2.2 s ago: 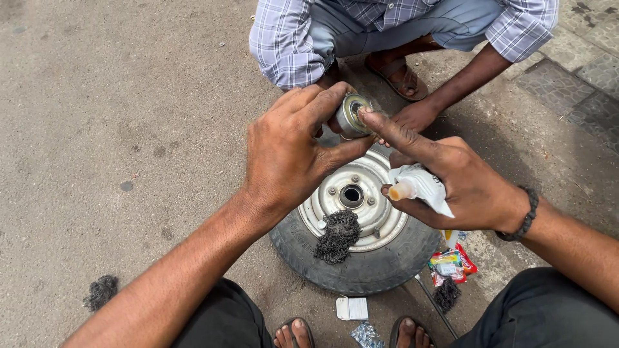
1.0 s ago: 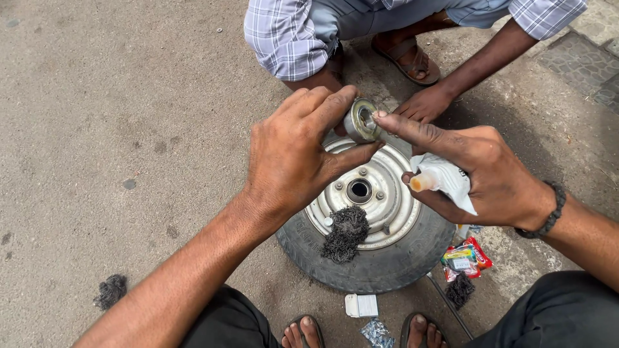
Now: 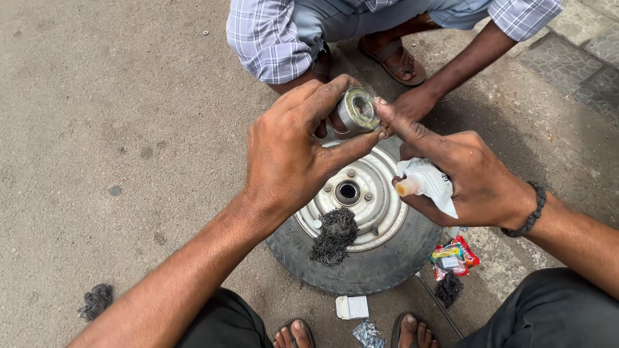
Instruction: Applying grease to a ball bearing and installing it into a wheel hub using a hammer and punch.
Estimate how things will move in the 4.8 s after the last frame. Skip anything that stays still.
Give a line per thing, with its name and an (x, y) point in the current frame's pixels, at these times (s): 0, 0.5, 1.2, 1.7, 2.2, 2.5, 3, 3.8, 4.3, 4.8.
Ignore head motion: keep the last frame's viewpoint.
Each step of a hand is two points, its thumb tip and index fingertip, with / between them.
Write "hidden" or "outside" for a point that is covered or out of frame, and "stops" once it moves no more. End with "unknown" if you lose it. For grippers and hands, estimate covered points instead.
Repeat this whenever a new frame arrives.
steel ball bearing: (358, 109) (356, 103) (358, 105) (354, 99) (350, 94) (346, 93) (350, 91) (352, 93) (358, 104) (361, 104)
yellow and white grease pouch: (427, 186) (415, 187) (417, 189) (425, 169) (424, 175) (431, 186) (418, 175) (443, 172) (411, 165) (407, 164)
left hand: (375, 140)/(349, 81) (370, 126)/(345, 73) (370, 136)/(346, 74) (367, 129)/(339, 66) (362, 123)/(336, 59) (357, 124)/(330, 59) (365, 123)/(334, 58) (362, 128)/(338, 56) (370, 138)/(352, 67) (377, 138)/(358, 68)
right hand: (399, 193)/(386, 112) (382, 197)/(378, 101) (382, 200)/(374, 109) (392, 172)/(384, 96) (392, 186)/(373, 95) (385, 195)/(360, 109) (381, 190)/(353, 101) (400, 186)/(376, 97) (383, 172)/(371, 80) (379, 166)/(367, 74)

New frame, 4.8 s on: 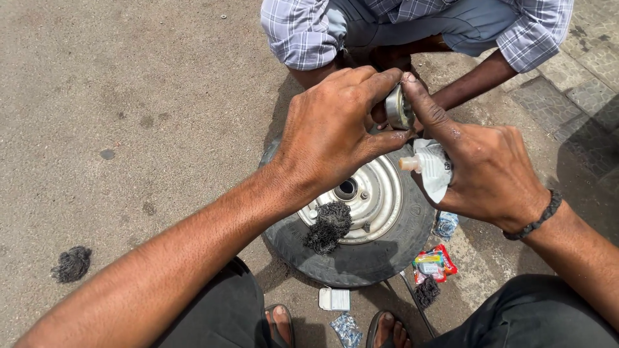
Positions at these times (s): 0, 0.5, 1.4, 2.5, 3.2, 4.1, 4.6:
steel ball bearing: (399, 107) (397, 125) (368, 191) (356, 197) (356, 206) (358, 195) (358, 195)
yellow and white grease pouch: (431, 169) (476, 186) (483, 347) (502, 315) (503, 312) (504, 284) (504, 284)
large dark grey thread rag: (328, 227) (328, 227) (328, 227) (328, 227) (328, 227) (342, 233) (388, 253)
left hand: (408, 141)/(402, 73) (406, 156)/(394, 105) (368, 200)/(344, 181) (335, 187)/(347, 182) (342, 195)/(357, 189) (347, 231)/(354, 190) (379, 265)/(376, 245)
right hand: (402, 169)/(410, 80) (439, 158)/(458, 61) (477, 319)/(490, 281) (501, 288)/(523, 260) (498, 286)/(519, 267) (478, 277)/(503, 235) (390, 246)/(397, 225)

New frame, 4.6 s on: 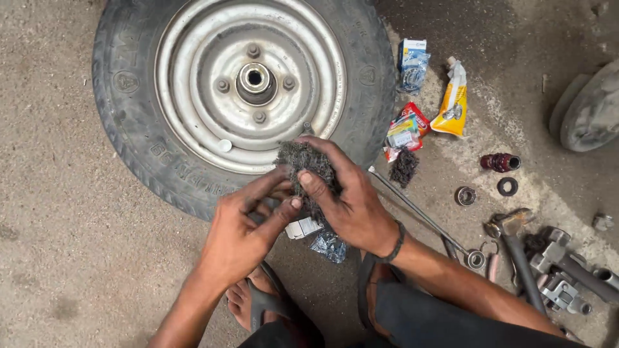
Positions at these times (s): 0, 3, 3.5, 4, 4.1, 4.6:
large dark grey thread rag: (307, 174) hidden hidden (272, 213) (260, 212) (171, 200)
right hand: (300, 180)/(305, 136) (273, 213)/(289, 171) (267, 229)/(255, 202) (292, 225)/(288, 178) (292, 231)/(285, 177) (527, 257)/(534, 245)

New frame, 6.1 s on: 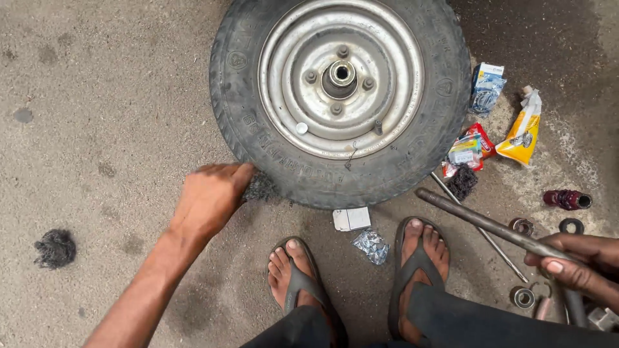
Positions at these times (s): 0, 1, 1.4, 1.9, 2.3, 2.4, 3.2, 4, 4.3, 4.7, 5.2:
large dark grey thread rag: (258, 186) (407, 193) (357, 168) (354, 179) (264, 151) (342, 180) (317, 201) (274, 208) (291, 221) (286, 176) (294, 151)
dark steel punch rod: (498, 229) (463, 232) (430, 199) (407, 233) (409, 235) (409, 238) (440, 223) (457, 241) stops
black-handled hammer with rusty head: (574, 309) (574, 309) (574, 309) (574, 309) (574, 309) (574, 309) (574, 309) (575, 330) (590, 339) (471, 212) (396, 85)
left hand: (251, 189)/(257, 171) (419, 200)/(396, 185) (340, 157)/(357, 154) (363, 168)/(375, 176) (292, 139)/(295, 154) (344, 170)/(363, 179) (324, 165)/(341, 179) (277, 188)/(289, 191) (301, 187)/(310, 193) (297, 167)/(301, 164) (302, 143)/(293, 138)
right hand: (533, 261)/(520, 258) (478, 251)/(481, 226) (445, 242)/(439, 224) (419, 253)/(416, 231) (431, 259)/(428, 233) (428, 265)/(423, 241) (458, 239)/(465, 228) (570, 339)/(600, 333) (589, 333)/(598, 332) (480, 243)/(476, 242) (389, 115)/(391, 133)

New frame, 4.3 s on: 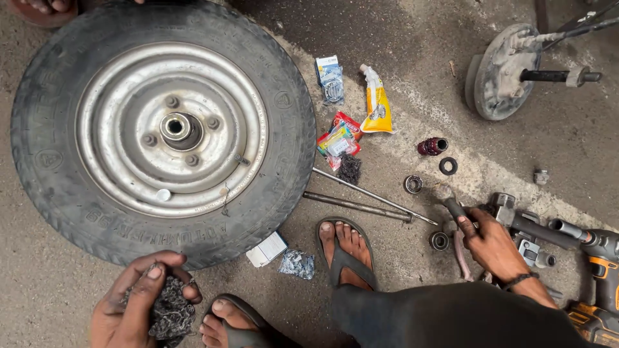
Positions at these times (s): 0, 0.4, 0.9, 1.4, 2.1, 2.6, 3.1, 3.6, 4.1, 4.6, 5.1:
large dark grey thread rag: (166, 309) (121, 277) (123, 240) (126, 236) (133, 237) (135, 235) (133, 238) (134, 238) (132, 232) (134, 242) (131, 232)
black-handled hammer with rusty head: (464, 224) (319, 199) (135, 154) (139, 167) (168, 125) (133, 129) (133, 140) (149, 163) (142, 161) (146, 164) (143, 154)
left hand: (157, 269)/(176, 265) (124, 263)/(133, 252) (125, 228)/(113, 228) (130, 224)/(118, 225) (135, 224)/(124, 227) (137, 224)/(127, 224) (138, 225)/(128, 226) (135, 223)/(126, 226) (140, 226)/(130, 226) (135, 223)/(124, 225) (132, 222)/(122, 223)
right hand: (460, 222)/(467, 215) (346, 215)/(347, 213) (185, 161)/(207, 172) (186, 166)/(217, 166) (209, 157)/(233, 162) (178, 156)/(207, 157) (181, 160)/(215, 160) (197, 162)/(227, 164) (191, 161)/(222, 159) (191, 160)/(228, 159) (185, 151)/(228, 155)

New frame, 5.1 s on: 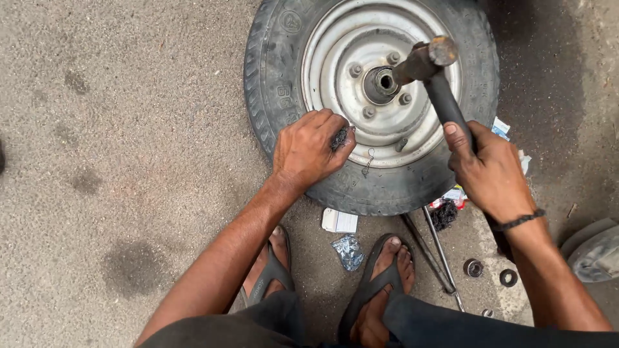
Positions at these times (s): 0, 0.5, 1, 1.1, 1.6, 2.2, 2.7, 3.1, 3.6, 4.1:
large dark grey thread rag: (339, 137) (334, 143) (337, 141) (338, 138) (342, 136) (340, 134) (339, 143) (334, 154) (411, 234) (382, 277)
black-handled hammer with rusty head: (445, 104) (452, 91) (502, 87) (557, 95) (541, 112) (425, 111) (537, 225) (509, 249) outside outside
left hand: (348, 133)/(339, 126) (347, 133)/(337, 128) (349, 137)/(337, 131) (349, 135)/(337, 130) (353, 135)/(342, 126) (351, 132)/(342, 125) (354, 136)/(346, 126) (354, 150)/(353, 135) (422, 247)/(424, 215) (388, 285)/(415, 250)
right hand: (451, 124)/(454, 150) (458, 116)/(459, 146) (476, 129)/(469, 156) (499, 127)/(482, 149) (493, 135)/(478, 149) (429, 131)/(436, 147) (517, 246)/(506, 255) (483, 263)/(491, 275) (404, 255)/(395, 225) (471, 206)/(479, 195)

